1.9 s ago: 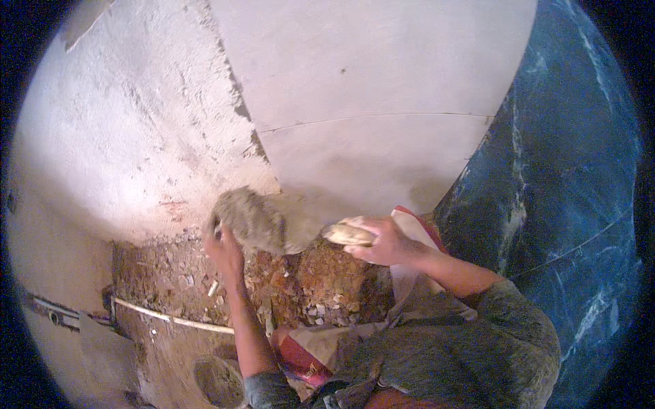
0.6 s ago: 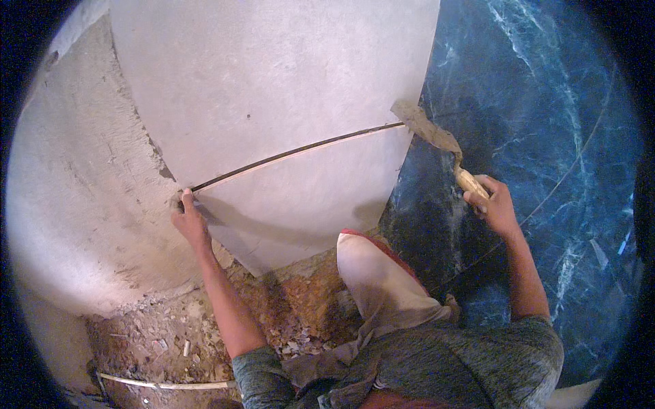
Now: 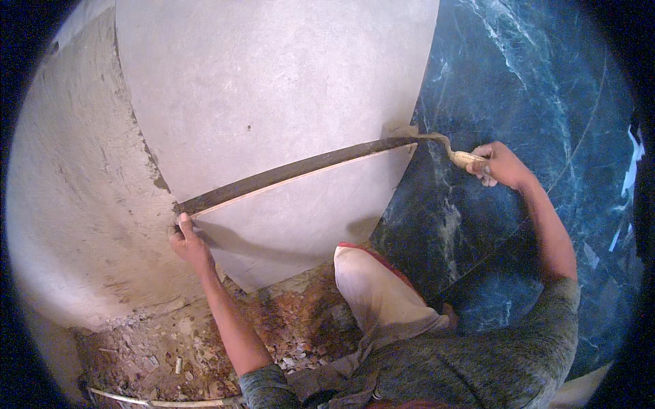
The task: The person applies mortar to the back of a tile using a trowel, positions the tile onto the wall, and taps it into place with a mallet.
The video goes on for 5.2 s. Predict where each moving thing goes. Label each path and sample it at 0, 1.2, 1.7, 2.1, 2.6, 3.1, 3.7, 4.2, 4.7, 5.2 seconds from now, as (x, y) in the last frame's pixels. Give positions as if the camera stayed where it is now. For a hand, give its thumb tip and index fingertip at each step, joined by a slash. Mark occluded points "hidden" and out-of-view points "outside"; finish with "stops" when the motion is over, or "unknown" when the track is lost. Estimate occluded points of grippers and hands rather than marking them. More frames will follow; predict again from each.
wooden-handled trowel: (442, 143) (405, 117) (403, 77) (236, 262) (151, 404) hidden hidden hidden hidden hidden
large light grey tile: (297, 217) (296, 216) (296, 216) (284, 247) (295, 219) (291, 224) (298, 217) (303, 212) (307, 217) (315, 200)
rubber mallet with wooden handle: hidden hidden hidden (391, 282) (391, 282) (391, 282) (391, 282) (391, 282) (391, 282) (387, 230)
left hand: (183, 214)/(188, 219) (185, 203)/(186, 210) (193, 199)/(187, 204) (209, 214)/(187, 218) (231, 228)/(198, 235) (220, 240)/(186, 254) (215, 243)/(184, 257) (302, 220)/(265, 207) (337, 189)/(303, 168) (334, 183)/(305, 164)
right hand: (471, 168)/(476, 172) (424, 103)/(433, 98) (457, 98)/(470, 95) (253, 301)/(244, 273) outside/(178, 399) (366, 183)/(385, 170) (348, 179)/(380, 161) (356, 201)/(373, 183) (353, 308)/(352, 304) (374, 258)/(371, 254)

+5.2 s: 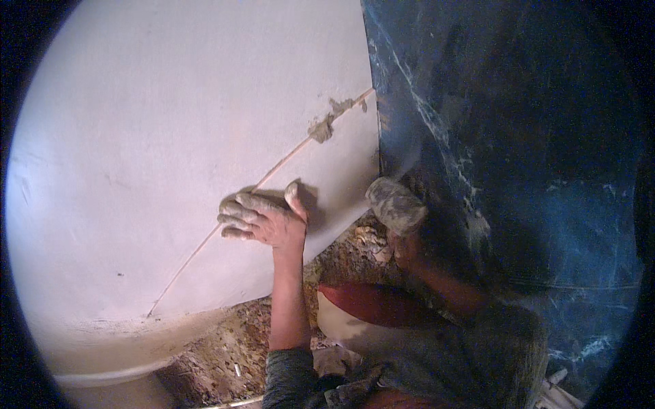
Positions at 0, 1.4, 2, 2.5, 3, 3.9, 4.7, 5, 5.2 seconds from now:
wooden-handled trowel: hidden hidden hidden outside outside outside (390, 202) (391, 201) (382, 209)
large light grey tile: (276, 220) (272, 235) (274, 222) stops
rubber mallet with wooden handle: (397, 210) (394, 160) (370, 264) (374, 293) (364, 298) stops
left hand: (294, 186)/(233, 195) (290, 179)/(230, 190) (319, 283)/(318, 280) (322, 269)/(327, 268) (246, 310)/(245, 308) outside (333, 335)/(320, 329) stops
right hand: (390, 236)/(387, 226) (393, 190)/(393, 183) (391, 270)/(395, 266) (404, 281)/(407, 275) (362, 255)/(360, 249) (256, 374)/(277, 371) (407, 213)/(411, 205) (403, 209)/(406, 201) (396, 217)/(399, 208)

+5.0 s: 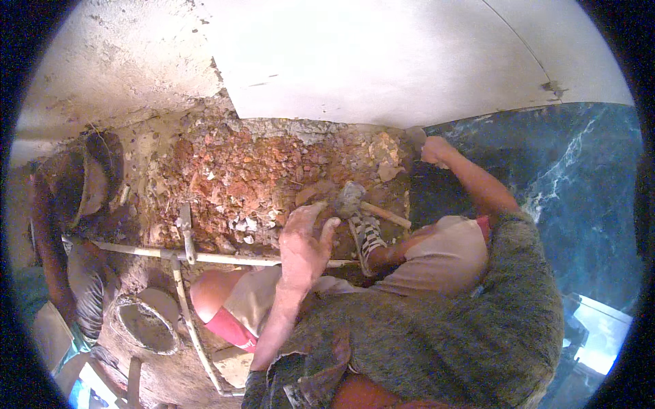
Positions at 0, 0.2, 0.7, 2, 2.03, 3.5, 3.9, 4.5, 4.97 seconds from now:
wooden-handled trowel: (419, 140) (414, 139) (387, 131) (252, 149) (264, 145) (171, 167) (173, 148) (183, 131) (174, 133)
left hand: (334, 223)/(322, 206) (333, 221)/(322, 206) (345, 218)/(335, 201) (310, 235)/(300, 221) (308, 236)/(298, 222) (273, 236)/(265, 226) (269, 237)/(259, 229) (251, 231)/(238, 224) (222, 245)/(200, 239)
right hand: (424, 155)/(429, 152) (422, 155)/(427, 152) (402, 151)/(405, 148) (273, 182)/(279, 167) (280, 180)/(285, 165) (195, 193)/(197, 175) (204, 167)/(199, 145) (209, 130)/(206, 118) (201, 146)/(196, 125)

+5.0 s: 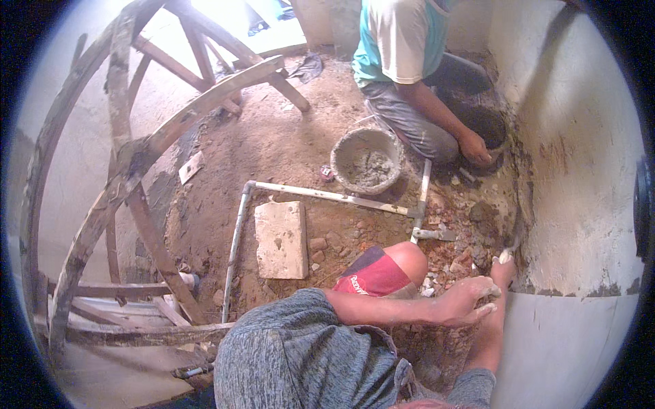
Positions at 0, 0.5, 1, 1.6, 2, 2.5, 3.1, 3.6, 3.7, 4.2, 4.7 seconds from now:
wooden-handled trowel: (514, 243) (490, 265) stops
small pale flat piece: hidden hidden hidden hidden (54, 71) hidden outside hidden hidden hidden hidden
left hand: (490, 309)/(496, 294) (439, 286)/(447, 251) (306, 358)/(301, 346) (62, 94)/(66, 99) (60, 61)/(62, 63) unknown
right hand: (494, 258)/(508, 255) (486, 319)/(490, 319) (445, 403)/(447, 401) (477, 366)/(471, 366) (426, 329)/(429, 321) unknown

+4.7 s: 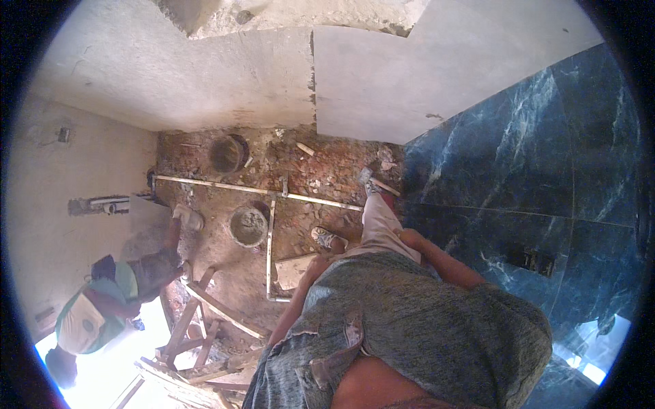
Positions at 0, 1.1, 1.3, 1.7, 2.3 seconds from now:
left hand: (334, 262)/(334, 265) (352, 250)/(349, 252) (353, 248)/(351, 251) (349, 254)/(349, 254) (296, 244)/(298, 245)
right hand: (392, 229)/(399, 235) (402, 228)/(411, 234) (407, 230)/(412, 231) (399, 233)/(399, 233) (381, 230)/(383, 228)

